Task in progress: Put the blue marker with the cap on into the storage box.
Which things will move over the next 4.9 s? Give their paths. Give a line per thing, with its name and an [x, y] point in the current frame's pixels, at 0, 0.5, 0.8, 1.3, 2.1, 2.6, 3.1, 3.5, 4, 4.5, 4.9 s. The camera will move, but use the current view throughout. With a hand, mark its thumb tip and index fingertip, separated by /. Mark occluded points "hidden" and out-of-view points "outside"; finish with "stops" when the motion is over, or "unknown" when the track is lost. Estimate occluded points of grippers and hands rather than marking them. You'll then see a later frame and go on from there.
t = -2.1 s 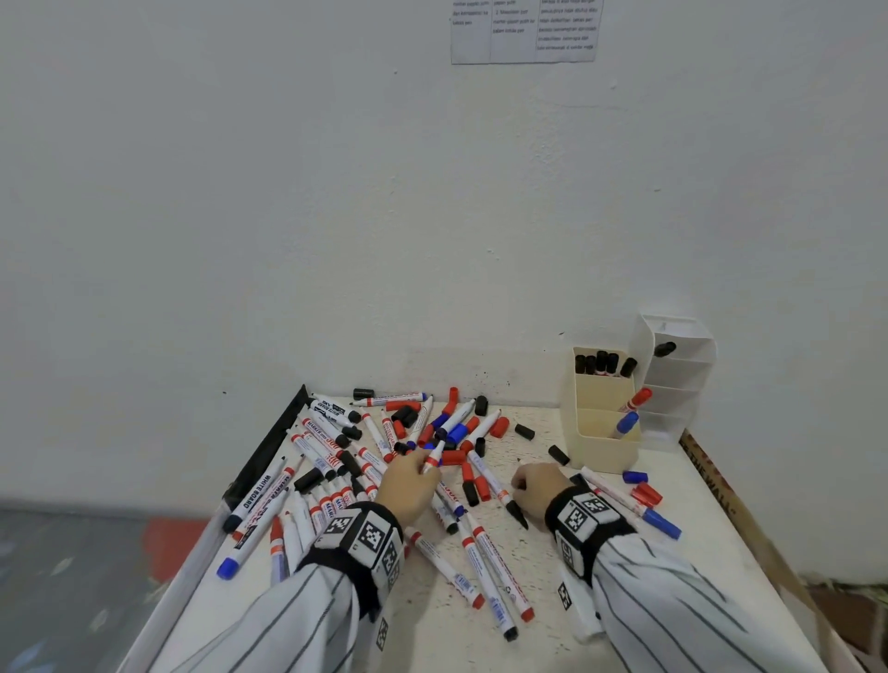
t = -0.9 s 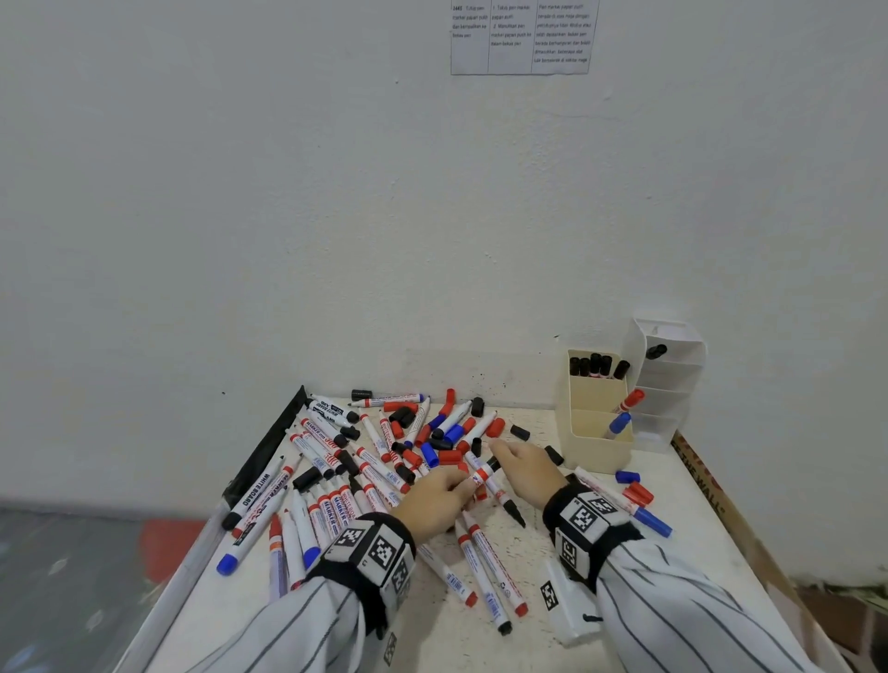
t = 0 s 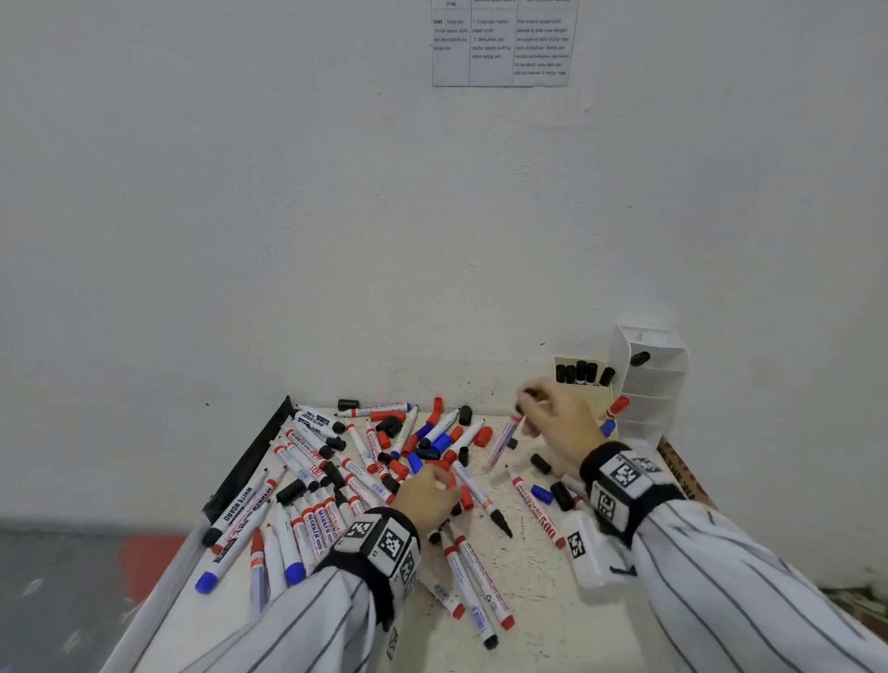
black whiteboard marker: [504, 437] [580, 338] [570, 335] [577, 359] hidden hidden hidden hidden hidden hidden hidden
black marker cap: [523, 407] [597, 323] [590, 319] [580, 343] hidden hidden hidden hidden hidden hidden hidden
black whiteboard marker: [468, 591] [468, 591] [467, 543] [436, 493] [388, 490] [396, 483] [419, 485] [458, 490] [577, 481] [686, 434] [648, 375]
black marker cap: [453, 502] [453, 502] [453, 502] [453, 502] [453, 502] [454, 468] [461, 444] [490, 466] [588, 464] [708, 383] [677, 349]
left hand: [460, 478]/[456, 484] [460, 539]/[439, 534] [451, 496]/[447, 516] [419, 446]/[422, 464] [403, 460]/[405, 474] [407, 486]/[403, 472] [427, 482]/[425, 476] [476, 486]/[471, 474] [582, 471]/[594, 495] [629, 540]/[626, 507] [612, 526]/[622, 510]
right hand: [519, 394]/[514, 394] [594, 325]/[593, 318] [597, 324]/[590, 310] [581, 344]/[578, 341] [456, 499]/[441, 479] [449, 469]/[438, 458] [459, 448]/[455, 431] [479, 442]/[493, 476] [578, 436]/[594, 472] [691, 379]/[688, 389] [666, 350]/[663, 346]

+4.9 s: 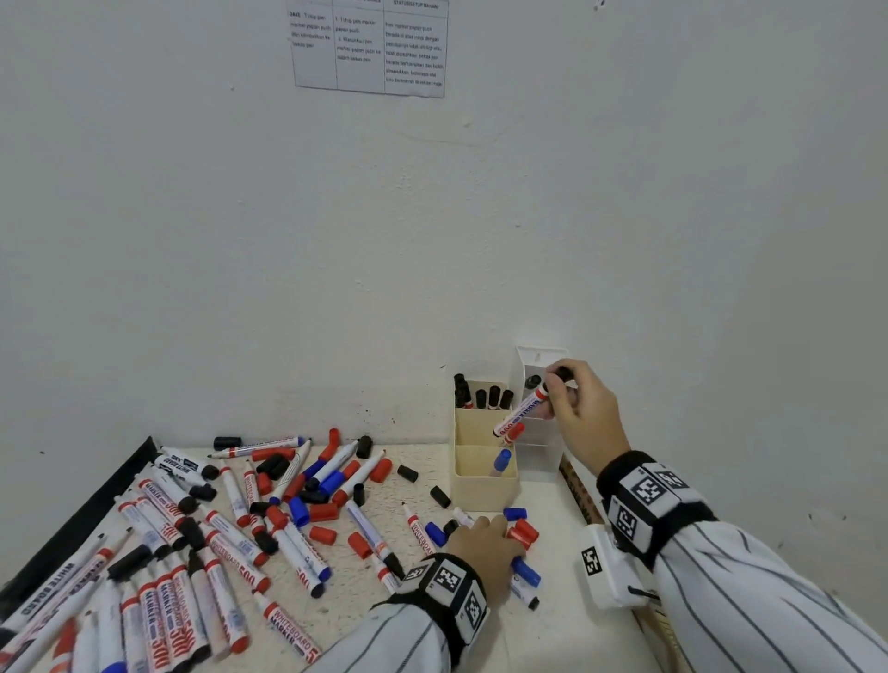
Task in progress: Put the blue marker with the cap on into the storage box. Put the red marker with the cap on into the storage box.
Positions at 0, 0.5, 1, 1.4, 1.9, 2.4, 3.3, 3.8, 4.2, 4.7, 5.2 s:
black whiteboard marker: [526, 407] [486, 385] [484, 398] hidden hidden hidden hidden hidden hidden hidden hidden
black marker cap: [561, 375] [506, 372] [485, 389] hidden hidden hidden hidden hidden hidden hidden hidden
blue-capped whiteboard marker: [511, 559] [501, 561] [428, 458] [411, 465] [393, 476] [382, 487] [384, 503] [426, 453] [493, 442] [492, 467] [487, 470]
red whiteboard marker: [384, 576] [384, 576] [384, 576] [384, 576] [384, 576] [384, 576] [384, 576] [384, 576] [384, 576] [384, 610] [336, 580]
left hand: [507, 565]/[519, 545] [502, 559]/[511, 548] [434, 448]/[437, 432] [417, 458]/[419, 443] [410, 468]/[408, 476] [382, 459]/[397, 494] [390, 488]/[391, 516] [417, 478]/[421, 473] [402, 561]/[376, 563] [385, 544]/[383, 570] [351, 511]/[352, 534]
right hand: [549, 376]/[546, 372] [502, 374]/[497, 362] [488, 394]/[482, 386] [410, 433]/[434, 456] [407, 440]/[420, 469] [388, 438]/[405, 474] [401, 447]/[402, 477] [429, 413]/[433, 408] [491, 418]/[490, 413] [501, 456]/[493, 449] [486, 461]/[477, 453]

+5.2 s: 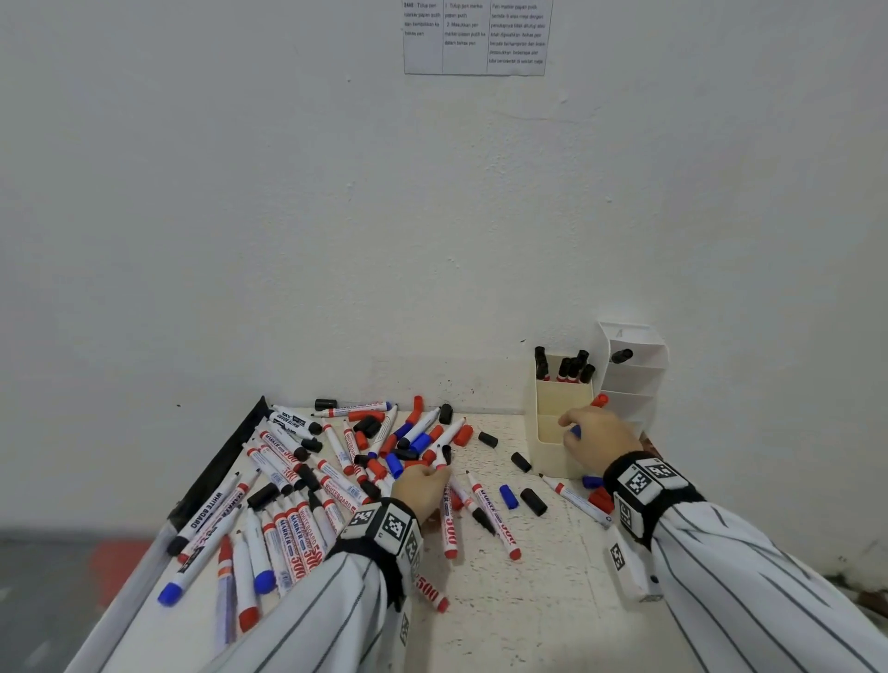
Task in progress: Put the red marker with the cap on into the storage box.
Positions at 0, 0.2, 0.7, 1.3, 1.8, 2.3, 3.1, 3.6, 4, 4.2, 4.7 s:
red whiteboard marker: [448, 518] [419, 507] [442, 520] [445, 486] [460, 497] [450, 499] [481, 494] [496, 483] [564, 391] [581, 372] [579, 398]
red marker cap: [599, 502] [599, 502] [601, 501] [562, 482] [510, 467] [488, 464] [505, 479] [514, 464] [589, 354] [597, 348] [584, 381]
red whiteboard marker: [494, 516] [494, 516] [494, 516] [494, 516] [494, 516] [494, 516] [494, 516] [494, 516] [494, 516] [494, 516] [501, 533]
left hand: [447, 465]/[450, 484] [422, 462]/[421, 486] [450, 476]/[446, 499] [449, 475]/[451, 490] [467, 503]/[464, 489] [453, 504]/[454, 493] [489, 492]/[493, 498] [504, 472]/[514, 497] [494, 502]/[497, 487] [495, 513]/[507, 500] [504, 515]/[484, 507]
right hand: [571, 428]/[560, 421] [571, 405]/[567, 407] [621, 503]/[600, 484] [556, 483]/[553, 482] [512, 473]/[497, 452] [488, 473]/[479, 450] [503, 449]/[512, 485] [505, 443]/[513, 472] [577, 356]/[575, 353] [587, 348]/[584, 348] [587, 379]/[579, 375]

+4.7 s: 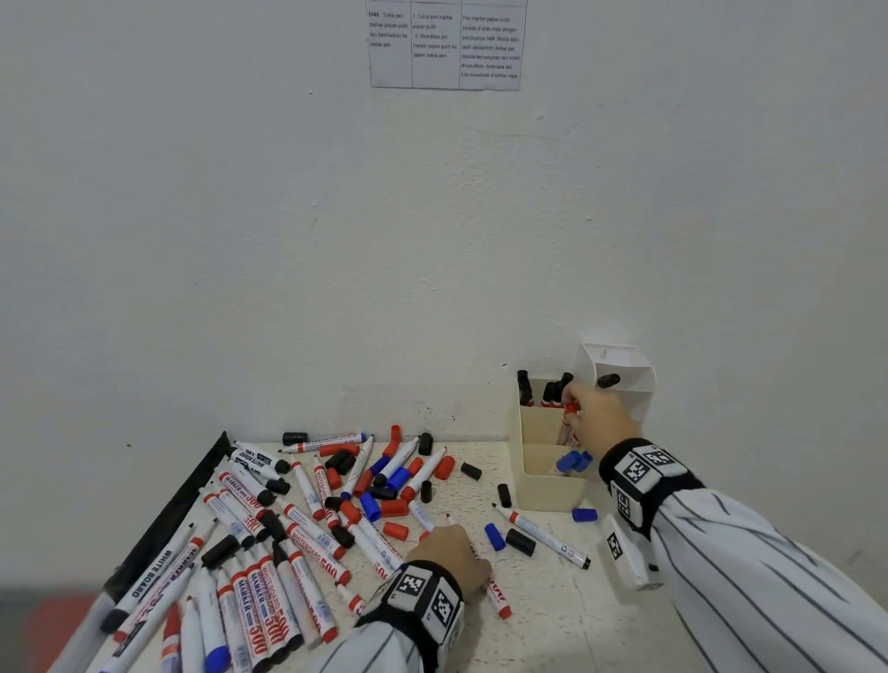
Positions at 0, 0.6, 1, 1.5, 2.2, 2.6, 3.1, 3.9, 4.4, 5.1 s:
red whiteboard marker: [566, 426] [560, 435] [529, 438] stops
red marker cap: [570, 408] [561, 421] [522, 431] stops
red whiteboard marker: [488, 583] [478, 552] [468, 549] [451, 550] [435, 556] [405, 563] [402, 562] [413, 588] [430, 578] [443, 527]
red marker cap: hidden hidden hidden hidden [521, 524] [453, 510] [437, 536] [449, 557] [446, 551] [478, 485]
left hand: [490, 561]/[469, 551] [486, 558]/[469, 555] [481, 536]/[462, 557] [463, 547]/[449, 559] [443, 564]/[433, 552] [407, 581]/[399, 567] [391, 551]/[402, 554] [416, 581]/[417, 554] [418, 575]/[439, 599] [385, 574]/[381, 577]
right hand: [573, 407]/[565, 402] [573, 405]/[568, 416] [651, 490]/[649, 494] [664, 545]/[663, 530] [516, 524]/[511, 512] [455, 512]/[451, 495] [435, 510]/[445, 533] [455, 513]/[456, 562] [447, 509]/[452, 548] [478, 453]/[484, 483]

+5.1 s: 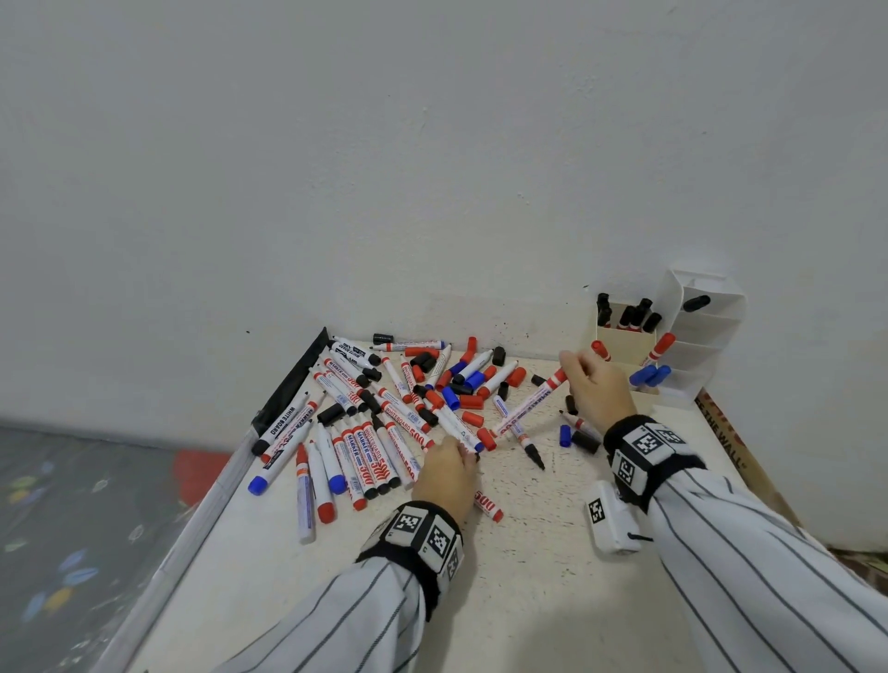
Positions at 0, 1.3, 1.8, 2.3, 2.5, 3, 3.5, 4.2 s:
red whiteboard marker: [527, 405] [613, 338] [615, 346] [616, 354] stops
red marker cap: [562, 375] [612, 324] [613, 335] [613, 344] stops
red whiteboard marker: [483, 502] [475, 421] [443, 410] [433, 422] [434, 424] [454, 414] [456, 414] [464, 414]
red marker cap: hidden [486, 437] [486, 437] [482, 431] [487, 432] [485, 373] [484, 385] [485, 393]
left hand: [468, 444]/[463, 448] [480, 403]/[466, 387] [450, 397]/[440, 385] [441, 405]/[431, 393] [440, 408]/[430, 395] [453, 419]/[455, 405] [444, 419]/[454, 403] [478, 419]/[472, 402]
right hand: [561, 352]/[563, 379] [614, 336]/[611, 325] [572, 337]/[572, 333] [487, 435]/[475, 419] [492, 440]/[478, 427] [483, 381]/[485, 365] [486, 393]/[484, 374] [482, 371]/[498, 401]

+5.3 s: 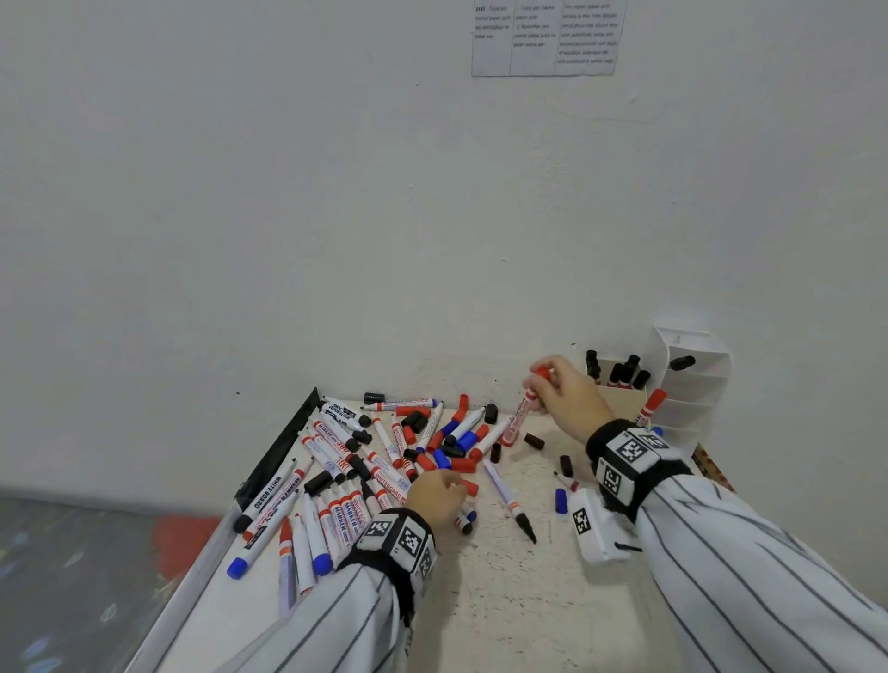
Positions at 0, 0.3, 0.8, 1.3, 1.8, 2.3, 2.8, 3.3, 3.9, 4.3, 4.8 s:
red whiteboard marker: [522, 412] [601, 387] [607, 389] [602, 392] [597, 394] stops
red marker cap: [541, 375] [615, 347] [609, 377] [603, 380] [597, 384] stops
black whiteboard marker: [453, 513] [453, 513] [456, 540] [451, 531] [440, 521] [427, 512] [437, 513] [439, 509] [441, 512] [445, 508] [461, 511]
large black marker cap: [580, 507] [580, 507] [580, 507] [580, 507] [580, 507] [553, 485] [528, 464] [511, 484] stops
black marker cap: [566, 466] [566, 466] [566, 466] [566, 466] [566, 466] [566, 466] hidden hidden hidden [535, 440] [506, 438]
left hand: [460, 479]/[461, 472] [444, 497]/[446, 483] [460, 511]/[442, 501] [456, 514]/[431, 505] [452, 508]/[436, 508] [436, 499]/[427, 501] [447, 503]/[438, 505] [447, 499]/[441, 500] [452, 504]/[444, 503] [453, 504]/[448, 504] [465, 522]/[457, 502]
right hand: [530, 375]/[528, 371] [616, 348]/[604, 349] [611, 381]/[604, 374] [590, 395]/[587, 383] [574, 392]/[569, 381] [567, 492]/[572, 464] [535, 468]/[522, 449] [538, 470]/[550, 461] [529, 473]/[535, 484] [537, 442]/[529, 440] [508, 444]/[505, 430]

